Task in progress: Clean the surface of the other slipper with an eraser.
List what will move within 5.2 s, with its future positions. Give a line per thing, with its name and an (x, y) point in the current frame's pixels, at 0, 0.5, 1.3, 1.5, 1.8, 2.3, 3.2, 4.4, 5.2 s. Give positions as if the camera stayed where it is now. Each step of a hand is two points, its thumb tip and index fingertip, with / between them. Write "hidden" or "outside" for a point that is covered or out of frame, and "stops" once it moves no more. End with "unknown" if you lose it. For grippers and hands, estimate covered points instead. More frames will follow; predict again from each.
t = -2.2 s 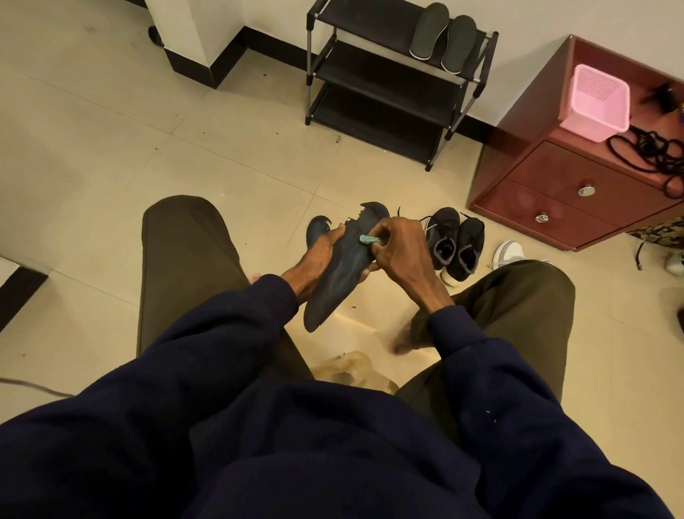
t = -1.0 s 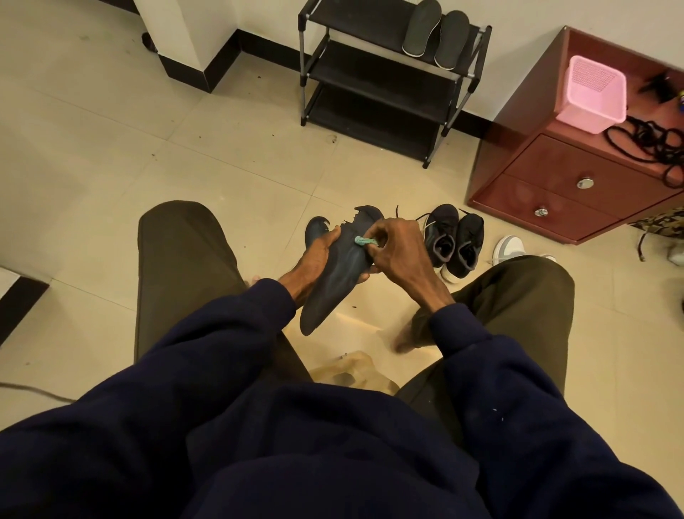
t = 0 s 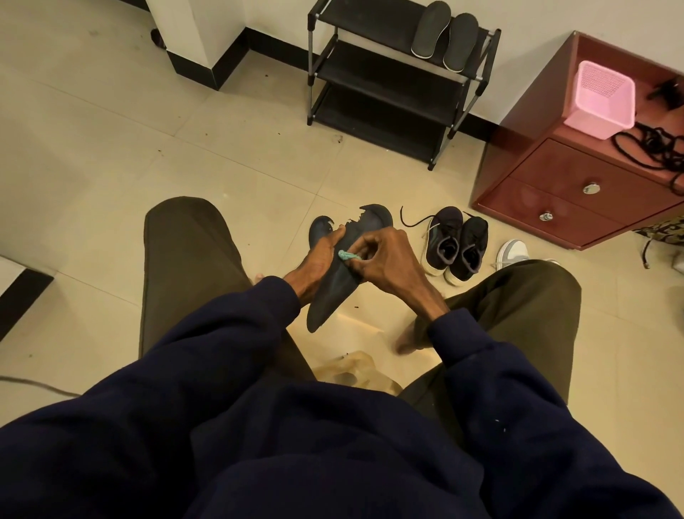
small teal eraser: (348, 256) (353, 250) (385, 231) (362, 247) (379, 234) (401, 218) (365, 239) (364, 243) (390, 215)
left hand: (339, 236)/(362, 248) (341, 230)/(363, 250) (347, 228)/(368, 246) (343, 229)/(363, 246) (346, 230)/(361, 249) (345, 224)/(368, 245) (345, 229)/(363, 246) (352, 233)/(370, 241) (362, 240)/(380, 245)
right hand: (347, 259)/(351, 258) (353, 251)/(358, 253) (378, 231)/(383, 237) (358, 251)/(361, 252) (377, 237)/(379, 238) (396, 220)/(397, 220) (364, 243)/(363, 244) (368, 248)/(362, 244) (389, 220)/(387, 216)

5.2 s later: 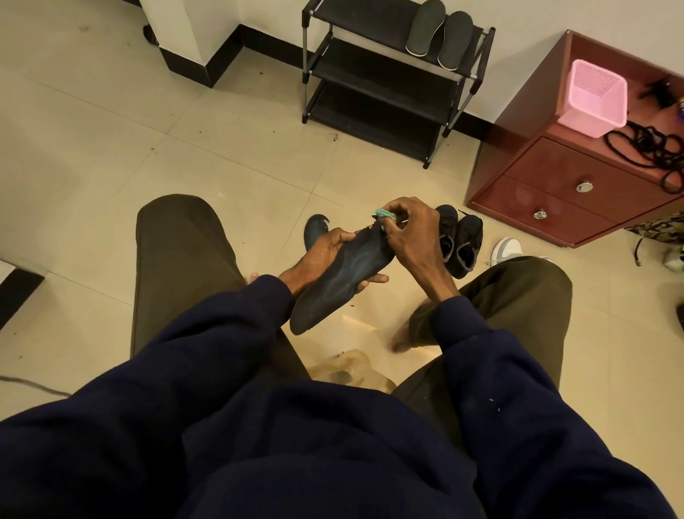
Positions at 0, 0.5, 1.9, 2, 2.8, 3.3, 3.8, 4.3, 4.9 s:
dark insole with torn toe: (344, 273) (340, 268) (341, 265) (339, 265) (341, 266) (340, 261) (342, 257) (357, 227) (355, 221)
small teal eraser: (385, 214) (359, 247) (376, 223) (362, 233) (359, 242) (349, 250) (344, 255) (343, 244) (344, 248)
left hand: (357, 239)/(375, 243) (349, 228)/(368, 237) (340, 224)/(365, 236) (340, 225)/(367, 237) (347, 225)/(369, 236) (339, 219)/(364, 233) (338, 215)/(361, 234) (345, 219)/(367, 234) (337, 208)/(362, 231)
right hand: (384, 219)/(382, 215) (367, 245)/(365, 242) (376, 230)/(371, 225) (362, 238)/(359, 232) (359, 246)/(356, 242) (351, 251)/(350, 244) (349, 259)/(345, 253) (360, 243)/(352, 236) (344, 254)/(340, 249)

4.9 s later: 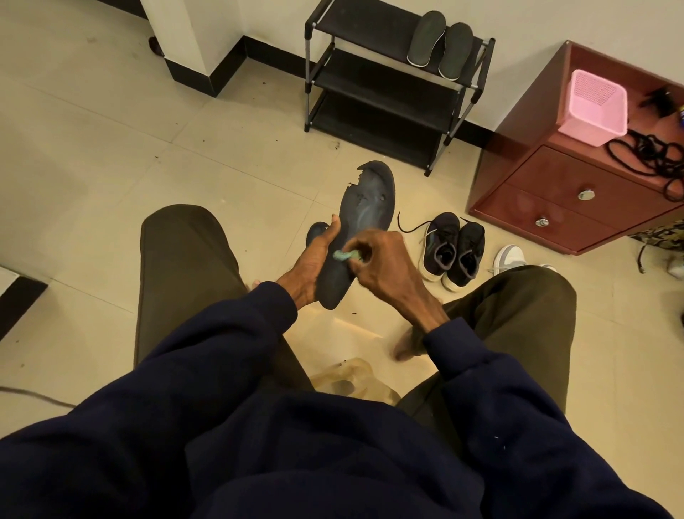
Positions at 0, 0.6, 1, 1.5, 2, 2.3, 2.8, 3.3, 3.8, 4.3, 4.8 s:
dark insole with torn toe: (356, 229) (339, 220) (344, 224) (357, 240) (356, 241) (356, 237) (358, 247) (361, 259) (363, 259) (357, 262) (357, 266)
small teal eraser: (345, 256) (332, 272) (346, 255) (368, 237) (367, 237) (364, 247) (371, 240) (386, 231) (384, 236) (368, 252) (382, 240)
left hand: (339, 216)/(364, 239) (318, 208)/(353, 227) (328, 213)/(359, 236) (348, 226)/(371, 237) (347, 227)/(368, 241) (344, 226)/(365, 238) (352, 232)/(371, 247) (359, 237)/(376, 257) (360, 240)/(377, 260) (358, 238)/(378, 250) (357, 237)/(379, 257)
right hand: (345, 262)/(341, 257) (337, 274)/(332, 269) (353, 258)/(349, 251) (376, 241)/(370, 236) (370, 248)/(364, 244) (373, 256)/(370, 252) (383, 243)/(376, 240) (392, 234)/(386, 229) (383, 245)/(378, 243) (373, 256)/(369, 253) (388, 250)/(378, 248)

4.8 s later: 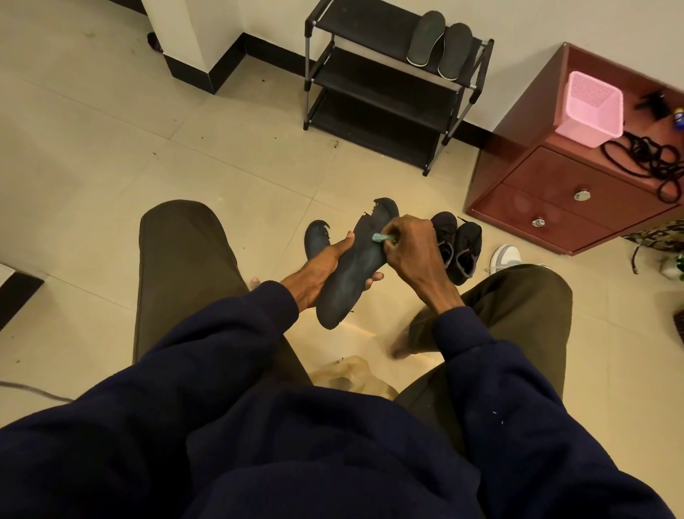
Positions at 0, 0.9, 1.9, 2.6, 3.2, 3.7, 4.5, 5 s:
dark insole with torn toe: (357, 263) (356, 271) (347, 288) (346, 281) (340, 282) (343, 270) (349, 258) (351, 253)
small teal eraser: (382, 238) (393, 230) (384, 232) (378, 238) (343, 271) (343, 260) (361, 252) (360, 252)
left hand: (357, 234)/(379, 254) (362, 239)/(383, 258) (361, 239)/(387, 259) (354, 233)/(371, 249) (346, 232)/(365, 247) (344, 237)/(357, 245) (346, 232)/(365, 241) (349, 225)/(368, 242)
right hand: (387, 248)/(378, 245) (397, 234)/(393, 232) (391, 237)/(384, 233) (382, 248)/(375, 244) (349, 275)/(345, 272) (351, 264)/(344, 260) (365, 258)/(362, 257) (361, 261)/(358, 259)

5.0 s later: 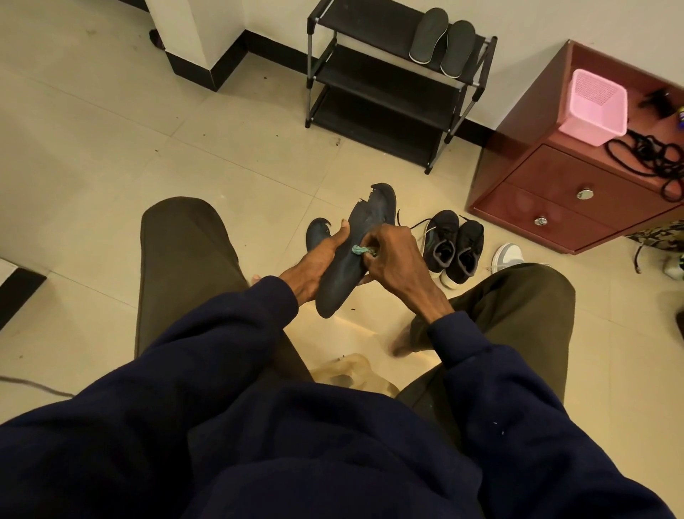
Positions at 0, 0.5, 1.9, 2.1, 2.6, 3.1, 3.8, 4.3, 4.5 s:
dark insole with torn toe: (353, 251) (351, 232) (352, 233) (351, 230) (352, 229) (351, 229) (367, 249) (365, 250) (362, 243)
small teal eraser: (361, 250) (340, 264) (380, 237) (366, 263) (351, 252) (357, 249) (385, 222) (375, 253) (382, 245)
left hand: (351, 223)/(370, 240) (338, 215)/(361, 234) (343, 221)/(352, 228) (342, 219)/(345, 227) (343, 222)/(349, 222) (339, 222)/(347, 221) (364, 251)/(374, 240) (359, 248)/(368, 236) (354, 242)/(361, 234)
right hand: (362, 259)/(359, 257) (344, 268)/(340, 264) (380, 243)/(378, 243) (364, 267)/(366, 265) (357, 256)/(353, 250) (364, 256)/(359, 251) (390, 228)/(386, 222) (383, 255)/(376, 253) (385, 250)/(381, 248)

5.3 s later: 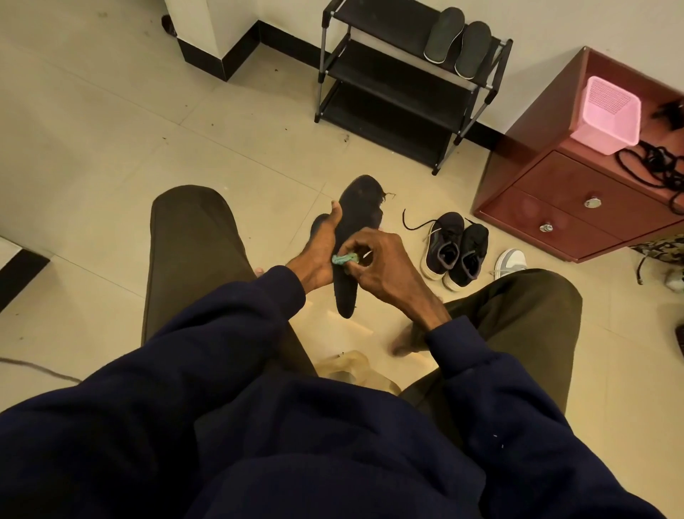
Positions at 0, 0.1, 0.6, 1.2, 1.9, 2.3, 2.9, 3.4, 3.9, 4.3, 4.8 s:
dark insole with torn toe: (352, 235) (343, 233) (330, 219) (343, 221) (363, 225) (364, 248) (370, 270) (377, 277) (378, 280) (378, 278) (371, 267)
small teal eraser: (344, 259) (336, 272) (347, 253) (339, 259) (365, 242) (382, 236) (371, 250) (403, 224) (419, 225) (414, 218) (396, 226)
left hand: (339, 201)/(367, 225) (324, 197)/(355, 214) (307, 183)/(349, 193) (328, 196)/(369, 209) (349, 211)/(375, 226) (366, 226)/(384, 233) (374, 267)/(384, 240) (378, 281)/(393, 235) (377, 283)/(393, 235) (377, 284)/(396, 235) (374, 267)/(386, 232)
right hand: (349, 264)/(342, 255) (343, 273)/(336, 267) (345, 257)/(344, 249) (344, 263)/(338, 256) (365, 253)/(358, 245) (382, 245)/(374, 239) (380, 248)/(372, 242) (406, 228)/(401, 225) (414, 226)/(412, 224) (411, 222)/(410, 217) (395, 228)/(395, 225)

